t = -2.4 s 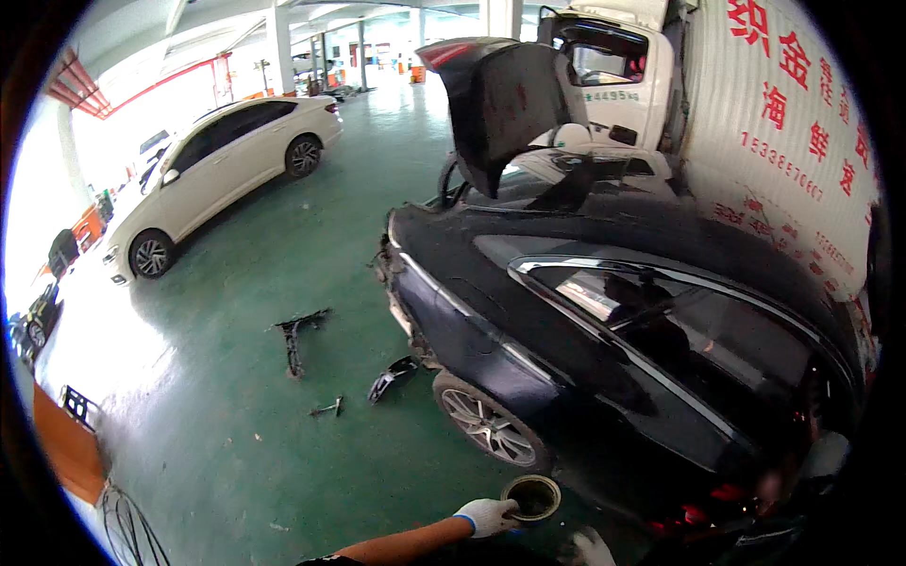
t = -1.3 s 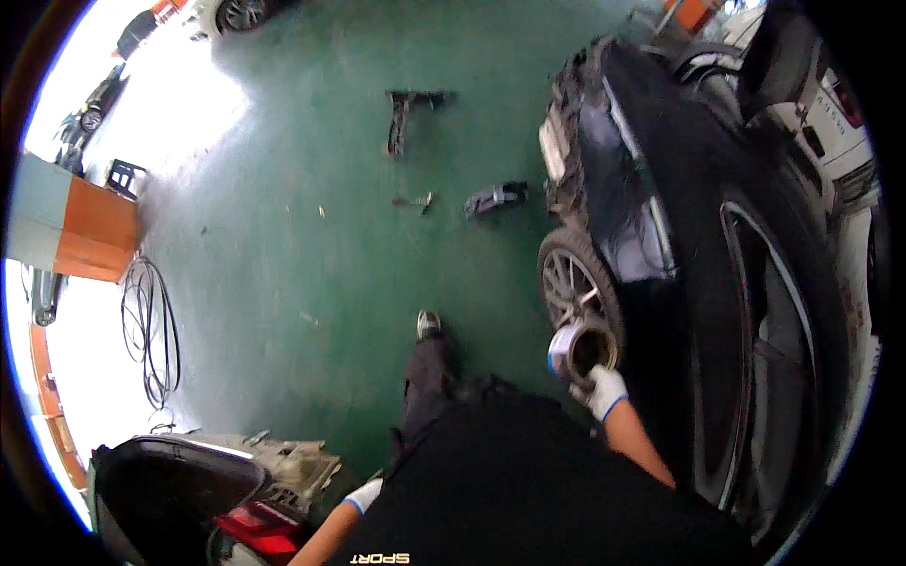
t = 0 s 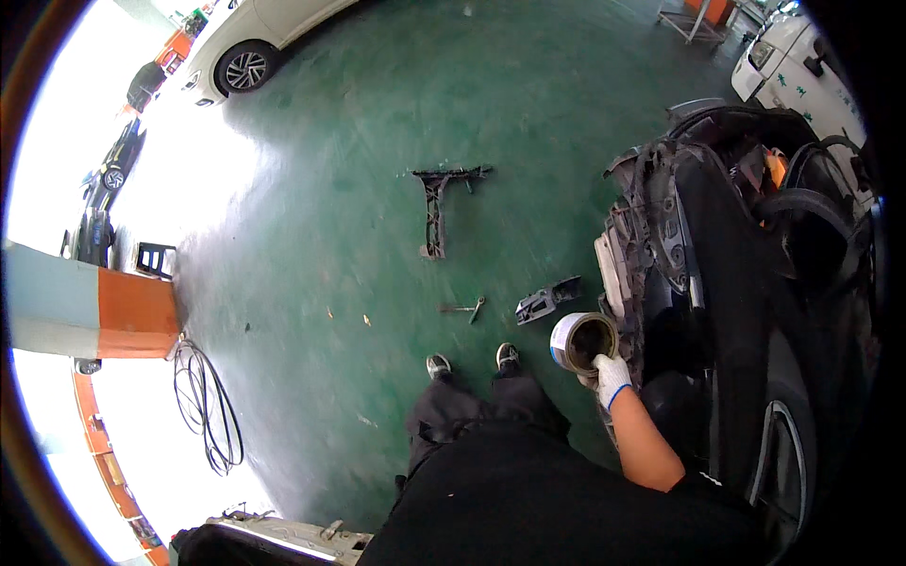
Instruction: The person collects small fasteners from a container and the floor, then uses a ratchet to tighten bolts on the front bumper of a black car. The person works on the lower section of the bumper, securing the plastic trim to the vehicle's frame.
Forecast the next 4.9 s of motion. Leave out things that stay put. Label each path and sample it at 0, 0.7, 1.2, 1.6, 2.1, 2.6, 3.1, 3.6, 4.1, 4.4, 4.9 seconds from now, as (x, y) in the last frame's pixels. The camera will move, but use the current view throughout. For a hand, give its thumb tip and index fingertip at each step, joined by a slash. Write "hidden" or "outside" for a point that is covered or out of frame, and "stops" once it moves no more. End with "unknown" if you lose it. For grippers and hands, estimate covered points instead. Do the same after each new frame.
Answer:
open metal tin can: (585, 342) (544, 361) (521, 347) (522, 301) (481, 298) (543, 319) (520, 202) (512, 168) (518, 125) (518, 112) (546, 111)
left hand: (411, 520)/(417, 517) (296, 323)/(302, 328) (335, 329)/(342, 331) (316, 311)/(326, 313) (390, 279)/(394, 285) (474, 254)/(475, 255) (510, 181)/(515, 177) (505, 152)/(508, 156) (509, 111)/(505, 112) (508, 100)/(506, 102) (539, 95)/(539, 100)
right hand: (594, 358)/(594, 347) (546, 382)/(555, 373) (522, 364)/(530, 357) (530, 313)/(537, 303) (496, 315)/(500, 318) (551, 335)/(554, 339) (526, 213)/(534, 223) (522, 168)/(528, 191) (766, 68)/(787, 75) (787, 63)/(805, 64) (788, 60)/(806, 63)

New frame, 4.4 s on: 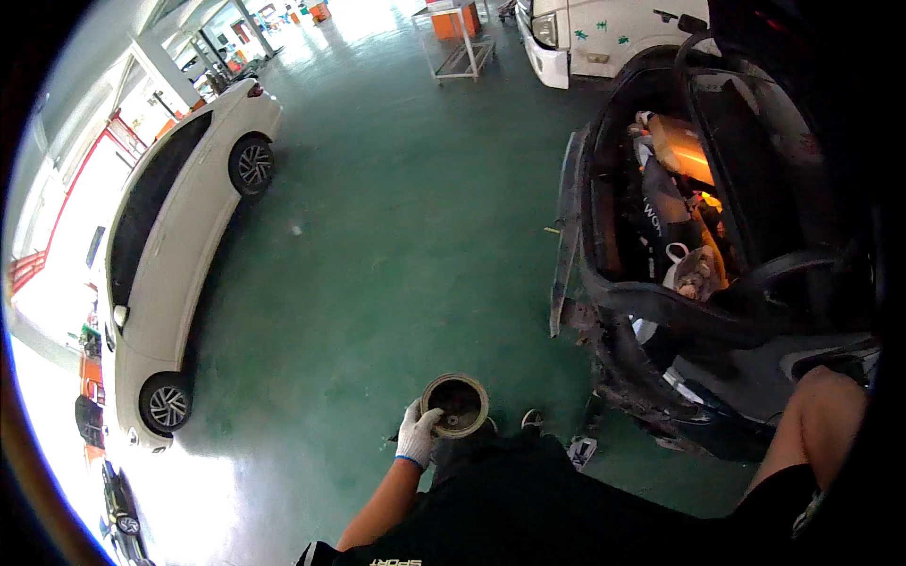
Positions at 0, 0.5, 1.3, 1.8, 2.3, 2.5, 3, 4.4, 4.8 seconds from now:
open metal tin can: (454, 405) (472, 370) (477, 357) (507, 392) (549, 426) (552, 451) (576, 503) (621, 545) (583, 550)
left hand: (439, 409)/(433, 398) (456, 368)/(454, 358) (459, 343)/(467, 332) (495, 371)/(512, 349) (550, 403)/(560, 392) (555, 439)/(563, 424) (583, 485)/(584, 477) (609, 544)/(599, 533) (564, 558)/(564, 543)
right hand: (780, 226)/(792, 181) (790, 240)/(805, 200) (515, 379)/(524, 377) (517, 414)/(537, 410) (552, 465)/(576, 462) (553, 471)/(567, 462) (568, 495)/(568, 494) (624, 546)/(623, 536) (599, 542)/(593, 532)

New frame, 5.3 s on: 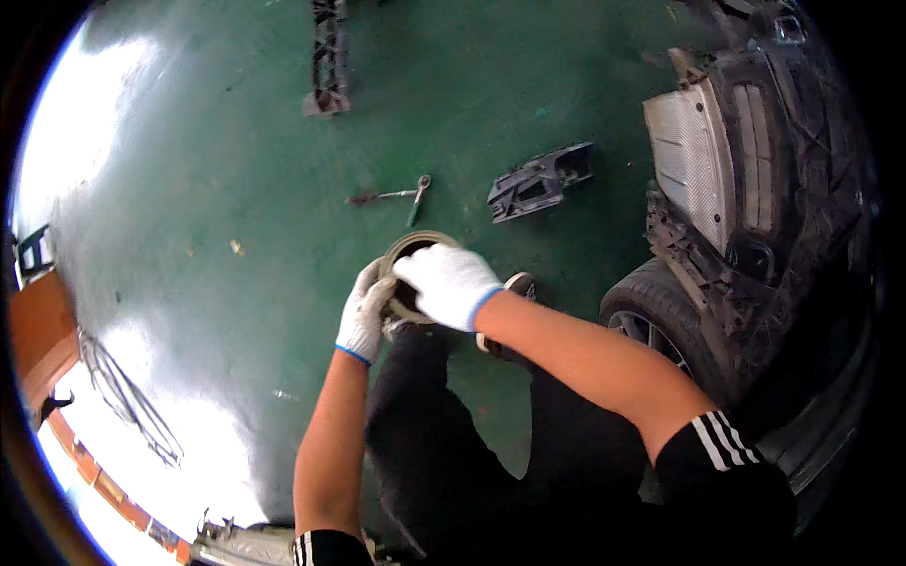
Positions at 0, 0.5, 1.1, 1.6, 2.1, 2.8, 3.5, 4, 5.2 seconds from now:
open metal tin can: (418, 276) (372, 249) (381, 238) (374, 244) (376, 244) (383, 252) stops
left hand: (386, 278)/(388, 260) (350, 248)/(353, 236) (361, 240)/(360, 226) (363, 232)/(363, 220) (360, 235)/(360, 225) (362, 238)/(364, 226) (319, 276)/(341, 257) (317, 254)/(317, 245) (367, 266)/(365, 257)
right hand: (416, 288)/(410, 273) (369, 257)/(360, 248) (368, 247)/(371, 237) (358, 242)/(364, 237) (355, 246)/(357, 242) (371, 257)/(372, 252) (354, 294)/(340, 281) (382, 233)/(382, 211) (385, 231)/(391, 222)

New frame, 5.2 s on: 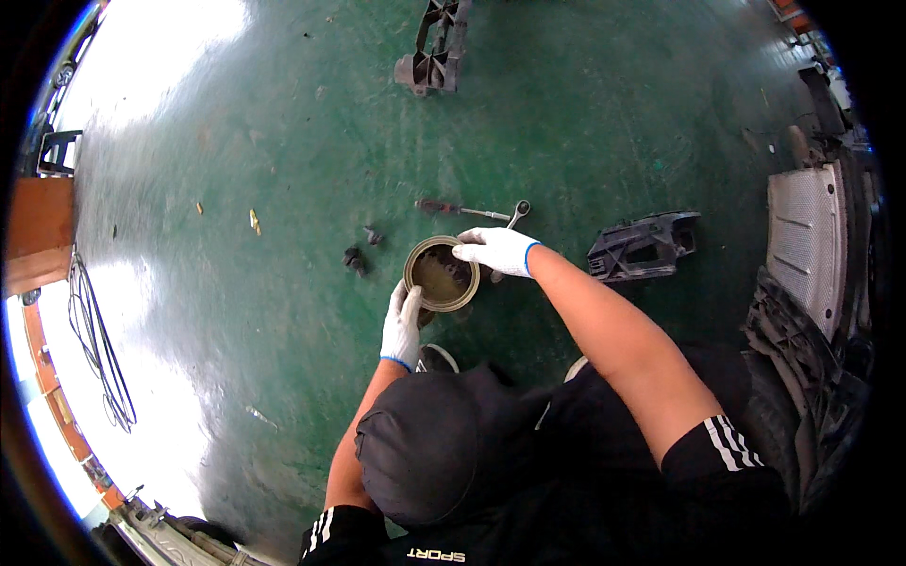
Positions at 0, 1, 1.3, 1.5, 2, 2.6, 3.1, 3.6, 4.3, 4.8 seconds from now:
open metal tin can: (442, 275) (541, 251) (551, 248) (545, 254) (540, 263) (529, 266) (542, 280) (527, 279) (545, 309) (540, 314)
left hand: (415, 291)/(412, 279) (441, 254)/(457, 208) (460, 259)/(462, 212) (456, 264)/(453, 215) (451, 279)/(449, 216) (463, 279)/(453, 226) (476, 284)/(468, 236) (461, 277)/(463, 237) (479, 305)/(480, 248) (475, 304)/(478, 251)
right hand: (454, 250)/(459, 243) (581, 211)/(573, 190) (591, 204)/(569, 192) (586, 212)/(561, 194) (583, 223)/(561, 197) (546, 293)/(540, 274) (492, 294)/(495, 284) (543, 293)/(538, 274) (515, 330)/(515, 323) (505, 332)/(504, 320)

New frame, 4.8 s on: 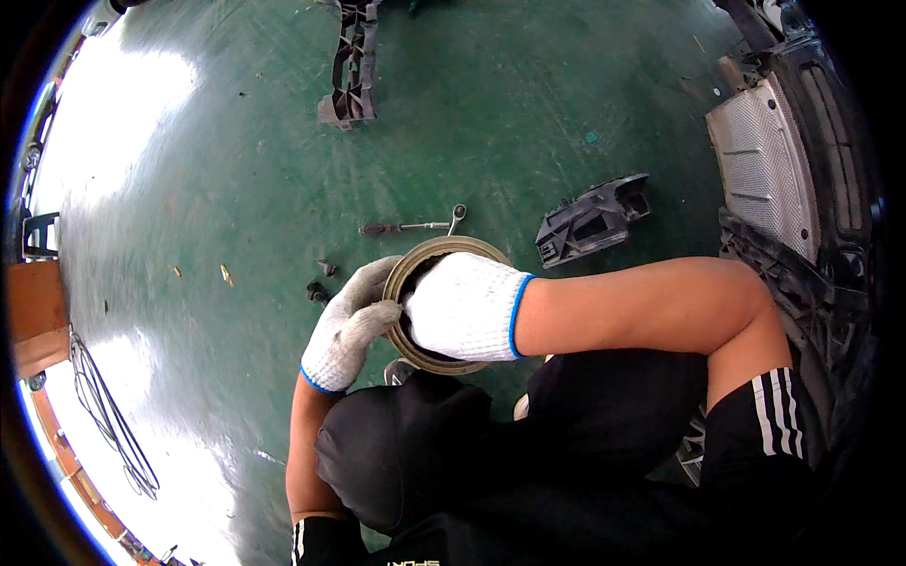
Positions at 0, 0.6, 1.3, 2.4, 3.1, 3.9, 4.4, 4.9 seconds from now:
open metal tin can: (447, 304) (434, 296) (439, 295) (445, 304) (435, 308) (435, 293) (421, 283) (440, 275)
left hand: (395, 308)/(400, 260) (375, 296)/(389, 263) (371, 297)/(390, 258) (390, 302)/(395, 265) (383, 299)/(390, 275) (380, 288)/(394, 265) (360, 280)/(380, 256) (391, 288)/(395, 265)
right hand: (440, 331)/(439, 320) (438, 311)/(431, 300) (479, 297)/(448, 275) (429, 333)/(431, 325) (411, 334)/(416, 325) (428, 319)/(427, 308) (445, 244)/(415, 251) (410, 293)/(415, 285)

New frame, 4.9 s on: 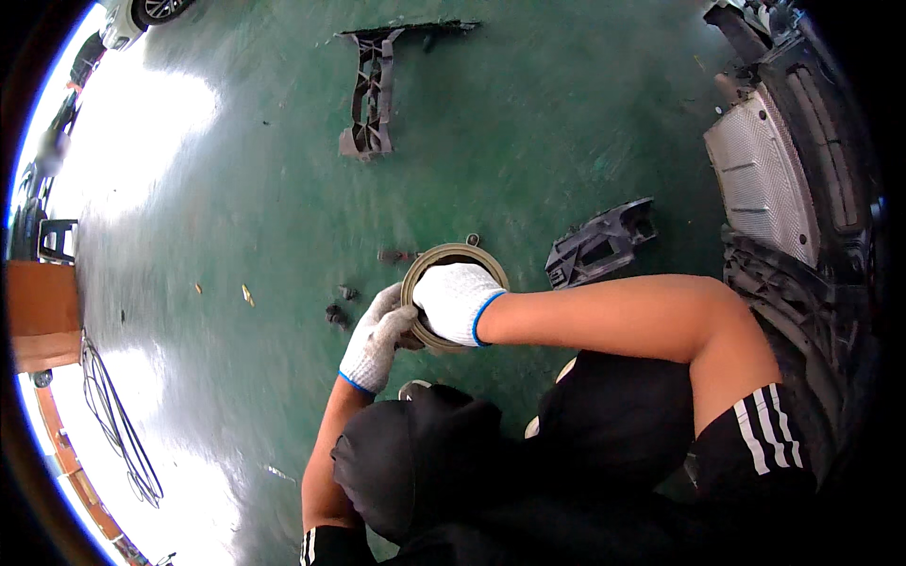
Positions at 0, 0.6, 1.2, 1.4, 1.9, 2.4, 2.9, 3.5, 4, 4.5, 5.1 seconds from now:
open metal tin can: (454, 297) (455, 287) (428, 278) (431, 280) (438, 282) (451, 290) (427, 287) (434, 284) (454, 290) (470, 302) (437, 302)
left hand: (408, 308)/(412, 288) (410, 302)/(413, 284) (381, 294)/(400, 276) (383, 295)/(400, 278) (392, 300)/(402, 280) (408, 302)/(408, 287) (381, 304)/(392, 284) (389, 308)/(389, 284) (421, 307)/(413, 293) (440, 314)/(430, 301) (387, 321)/(394, 292)
right hand: (426, 314)/(430, 307) (422, 312)/(429, 299) (476, 220)/(451, 215) (440, 257)/(423, 265) (434, 263)/(437, 254) (432, 298)/(438, 290) (498, 172)/(488, 179) (462, 246)/(456, 233) (458, 296)/(463, 291) (467, 304)/(472, 299) (541, 181)/(508, 184)

